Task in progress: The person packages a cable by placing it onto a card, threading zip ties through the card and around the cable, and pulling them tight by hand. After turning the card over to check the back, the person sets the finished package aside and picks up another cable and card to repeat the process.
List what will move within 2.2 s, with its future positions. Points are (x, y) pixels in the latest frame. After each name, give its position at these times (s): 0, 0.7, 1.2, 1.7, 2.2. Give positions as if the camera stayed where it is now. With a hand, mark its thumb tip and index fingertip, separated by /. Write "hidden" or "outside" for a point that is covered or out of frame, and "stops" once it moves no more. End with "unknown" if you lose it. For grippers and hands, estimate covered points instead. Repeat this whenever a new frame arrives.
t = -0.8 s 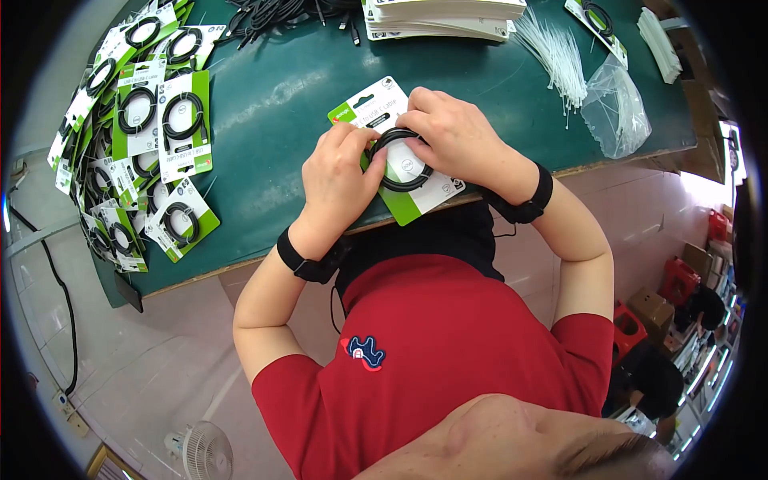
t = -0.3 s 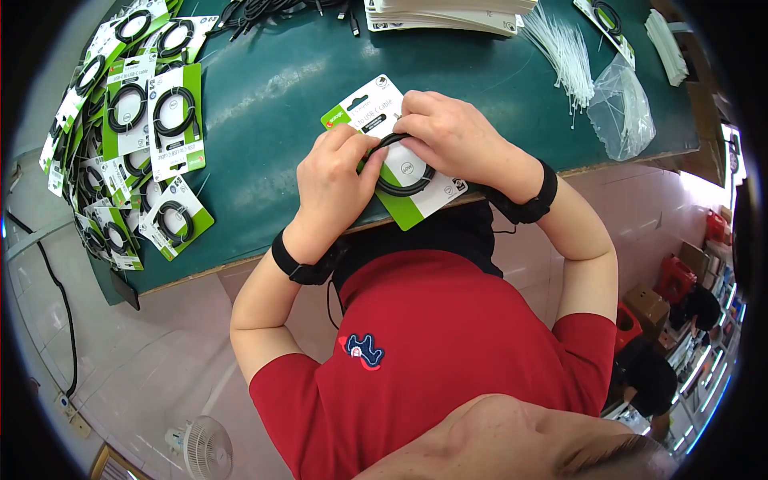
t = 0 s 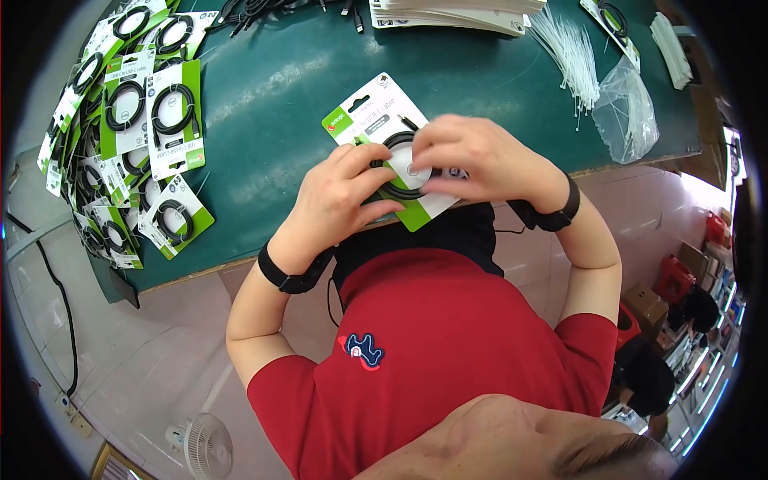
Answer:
green and white card with coiled black cable: (395, 151) (406, 138) (387, 139) (388, 161) (389, 208)
white zip tie: hidden hidden hidden (560, 88) (528, 73)
left hand: (393, 198)/(388, 175) (375, 180)/(350, 143) (395, 206)/(398, 181) (406, 229)/(410, 198) (405, 249)/(410, 217)
right hand: (433, 172)/(423, 157) (446, 191)/(439, 178) (540, 135)/(547, 123) (568, 119)/(569, 114) (552, 105)/(552, 94)

